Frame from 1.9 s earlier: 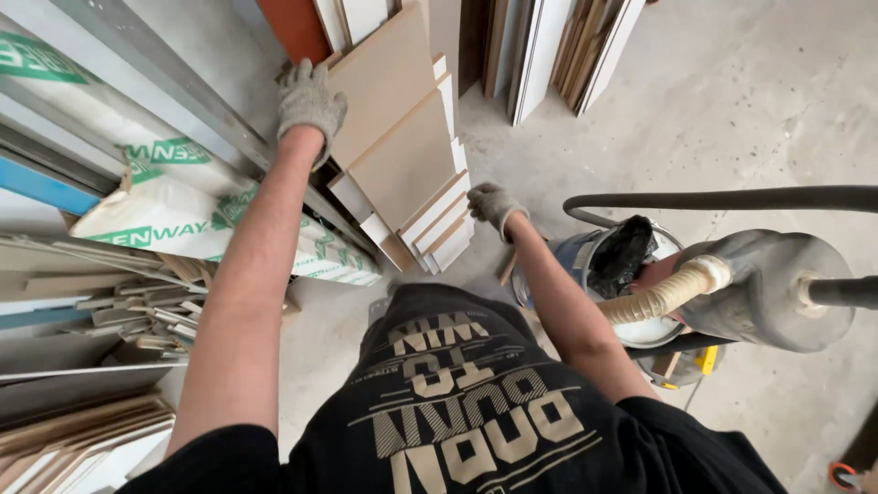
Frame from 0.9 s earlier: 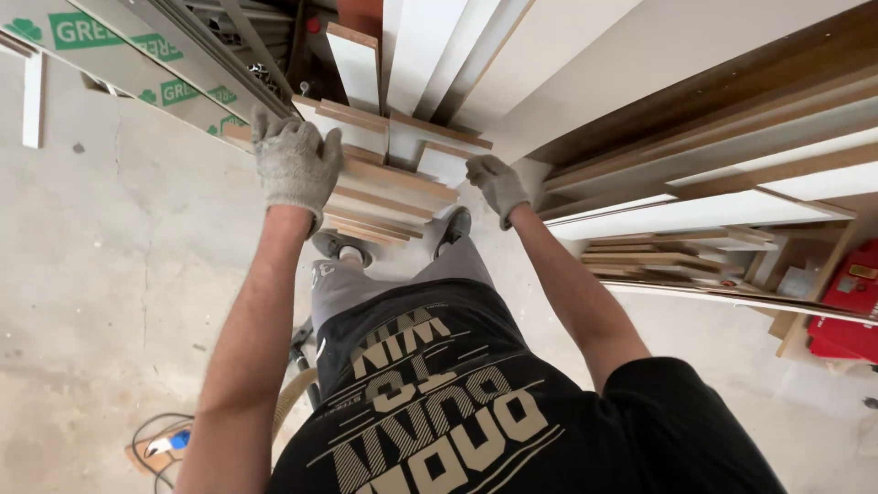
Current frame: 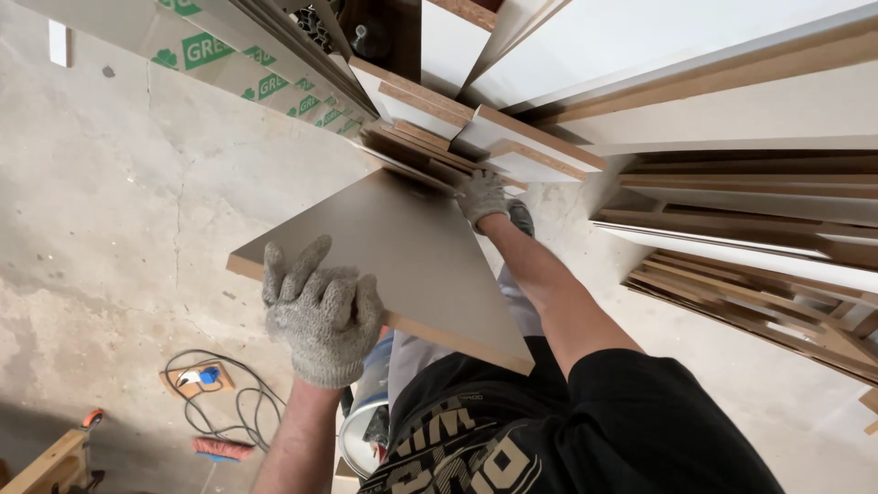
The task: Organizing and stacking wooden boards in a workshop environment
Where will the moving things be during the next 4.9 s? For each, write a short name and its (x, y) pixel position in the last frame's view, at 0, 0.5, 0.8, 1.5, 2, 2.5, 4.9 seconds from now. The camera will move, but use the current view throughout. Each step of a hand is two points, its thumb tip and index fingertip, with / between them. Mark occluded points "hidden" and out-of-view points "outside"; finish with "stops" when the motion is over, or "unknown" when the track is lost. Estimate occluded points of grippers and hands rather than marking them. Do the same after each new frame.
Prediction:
large beige board: (391, 261) (394, 266) (391, 269) (386, 267) (404, 275) (353, 278) hidden
stack of thin brown and white sheets: (412, 158) (436, 159) (431, 163) (415, 168) (498, 202) (654, 249) (637, 234)
left hand: (371, 273)/(360, 288) (354, 300)/(353, 312) (348, 305)/(349, 321) (349, 302)/(349, 315) (344, 302)/(350, 324) (329, 407)/(334, 370) unknown
right hand: (459, 191)/(466, 182) (455, 197)/(460, 193) (449, 187)/(462, 160) (449, 203)/(445, 206) (538, 225)/(533, 219) (657, 270)/(660, 264) (615, 272)/(613, 269)

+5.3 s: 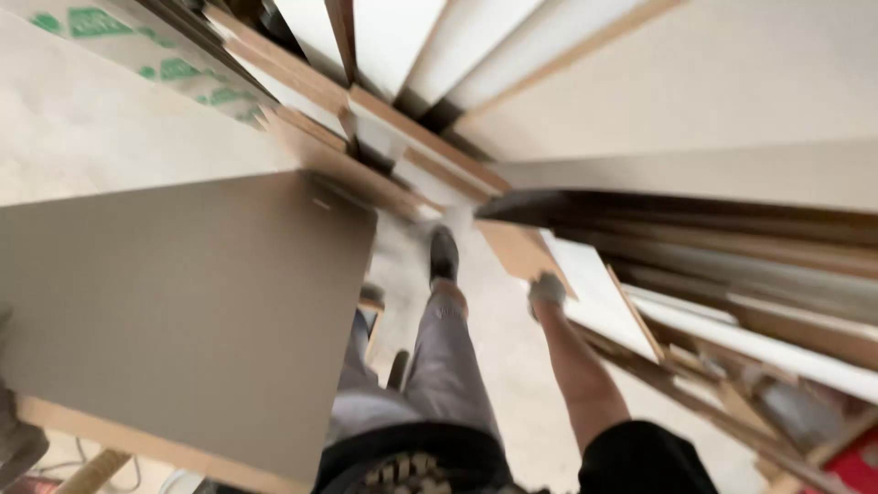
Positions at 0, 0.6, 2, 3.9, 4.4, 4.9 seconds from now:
large beige board: (192, 316) (247, 292) (213, 275) (242, 265) (319, 145) (379, 52)
small thin white sheet: hidden hidden hidden (354, 196) (517, 286) (516, 300)
thin white sheet with brown back: hidden hidden hidden (347, 194) (511, 286) (508, 304)
stack of thin brown and white sheets: (542, 261) (323, 330) (570, 289) (567, 261) stops
left hand: (6, 350)/(30, 335) outside (25, 318)/(25, 298) outside unknown
right hand: (534, 276)/(544, 272) (360, 186)/(363, 190) (598, 312)/(596, 311) (398, 225)/(401, 225) (563, 334)/(565, 323) (572, 347)/(571, 346)

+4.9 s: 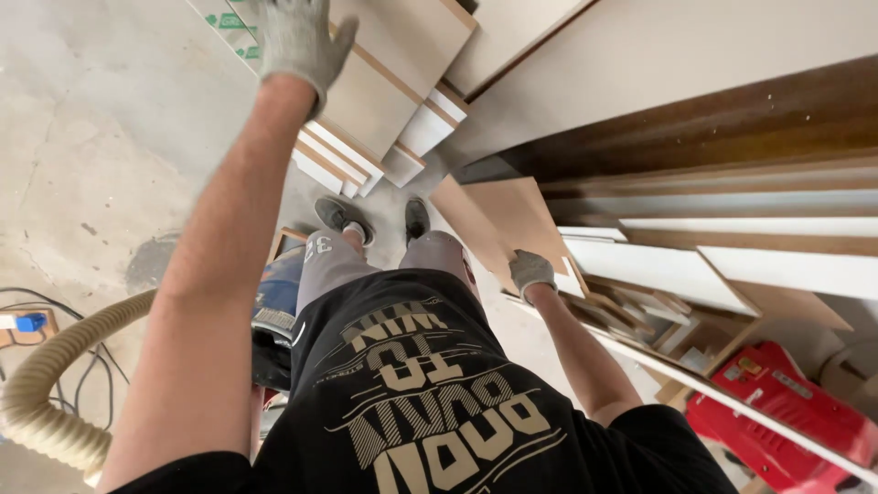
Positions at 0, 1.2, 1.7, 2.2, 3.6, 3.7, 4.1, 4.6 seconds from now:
large beige board: (398, 48) (338, 164) stops
small thin white sheet: (480, 231) outside outside outside outside outside outside outside
thin white sheet with brown back: (475, 233) outside outside hidden outside outside outside outside
left hand: (352, 45)/(326, 4) outside outside unknown
right hand: (517, 264)/(517, 266) outside unknown

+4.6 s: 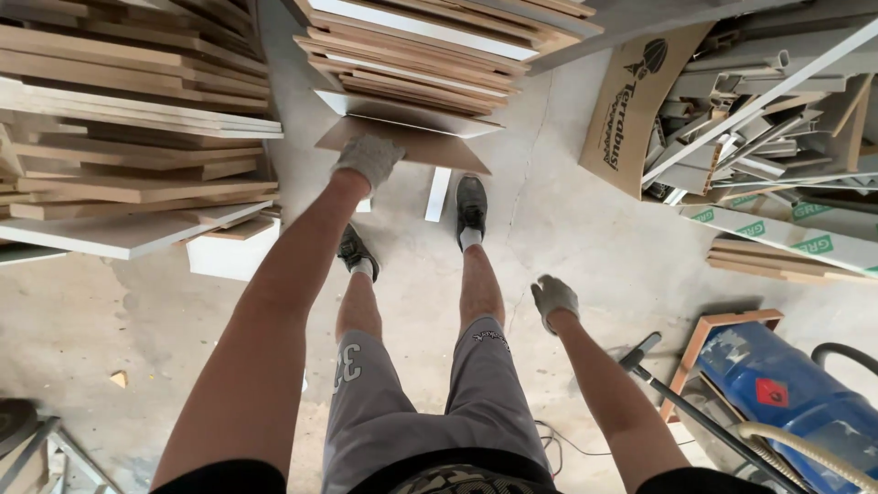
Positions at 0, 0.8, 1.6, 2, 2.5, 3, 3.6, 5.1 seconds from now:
thin white sheet with brown back: (402, 145) (438, 105) stops
left hand: (388, 165)/(390, 165) (410, 233)/(404, 214) (561, 344)/(535, 322) (709, 428)/(696, 404) (831, 370)/(819, 359) outside outside outside
right hand: (531, 283)/(538, 279) (570, 367)/(572, 362) outside (616, 493)/(598, 491) (876, 457)/(858, 447) outside outside outside

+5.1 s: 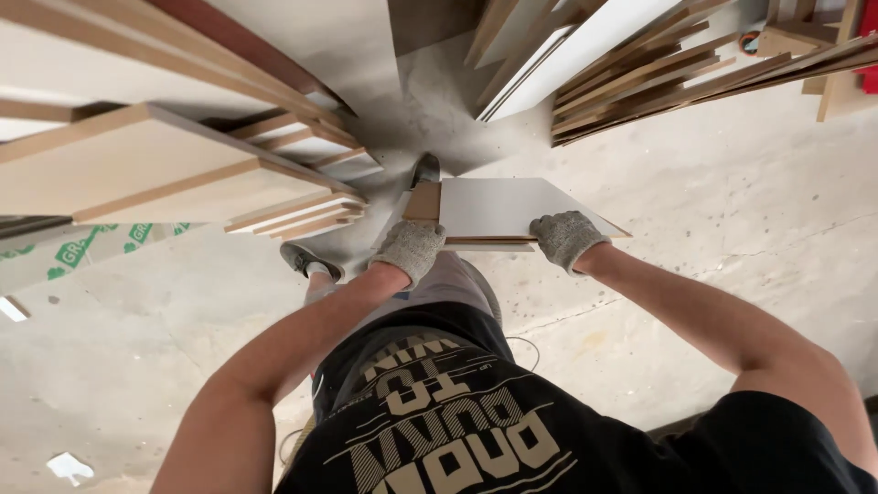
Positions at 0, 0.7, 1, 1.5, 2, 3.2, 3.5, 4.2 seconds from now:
stack of thin brown and white sheets: (460, 220) outside outside outside outside outside outside outside
narrow brown sheet with white face: hidden (241, 419) hidden hidden hidden outside outside outside
wide white sheet with brown back: (508, 207) (225, 487) outside outside outside outside outside outside
left hand: (445, 249)/(435, 230) outside outside outside outside outside outside outside
right hand: (540, 240)/(537, 234) (344, 492)/(364, 478) outside outside outside outside outside outside

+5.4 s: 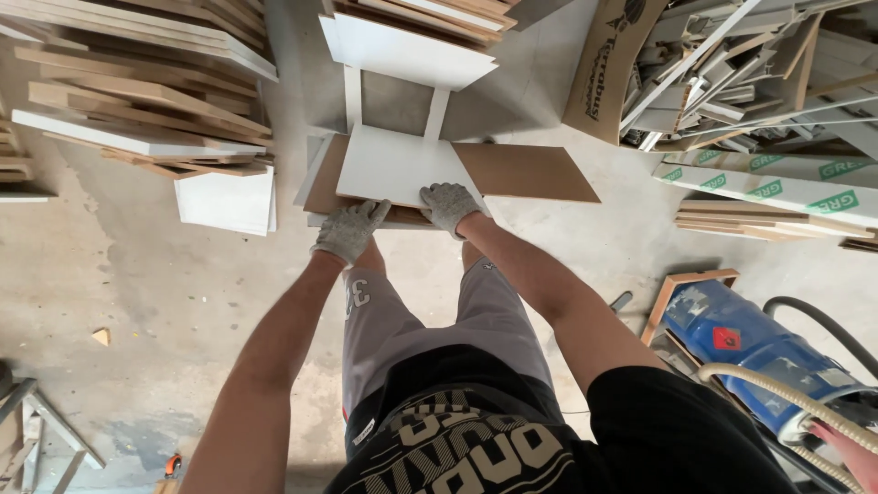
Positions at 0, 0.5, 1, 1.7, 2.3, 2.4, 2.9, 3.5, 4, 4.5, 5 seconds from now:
stack of thin brown and white sheets: (370, 195) (379, 193) (375, 191) (357, 197) (358, 198) (368, 197) (383, 195) (354, 186) (366, 189) (378, 193) (382, 187)
narrow brown sheet with white face: (524, 172) (536, 160) (562, 165) (396, 64) (394, 53) stops
wide white sheet with brown back: (405, 172) (415, 168) (411, 166) (400, 176) (388, 159) (393, 149) (449, 145) (431, 188) (401, 74) (409, 37) (409, 37)
left hand: (365, 225)/(389, 201) (366, 227)/(371, 195) (369, 224)/(372, 196) (374, 226)/(380, 203) (370, 227)/(376, 194) (372, 228)/(380, 200) (377, 234)/(380, 228) (375, 234)/(377, 230) (366, 232)/(367, 232) (372, 234)/(373, 231) (377, 234)/(378, 229)
right hand: (422, 212)/(424, 195) (515, 197)/(525, 181) (596, 200)/(592, 197) (413, 75)/(412, 63) (409, 197)/(409, 178) (421, 183)/(423, 174) (484, 174)/(506, 184) (500, 231)/(494, 223) (417, 58)/(412, 67) (403, 58)/(402, 82) (440, 225)/(435, 200)

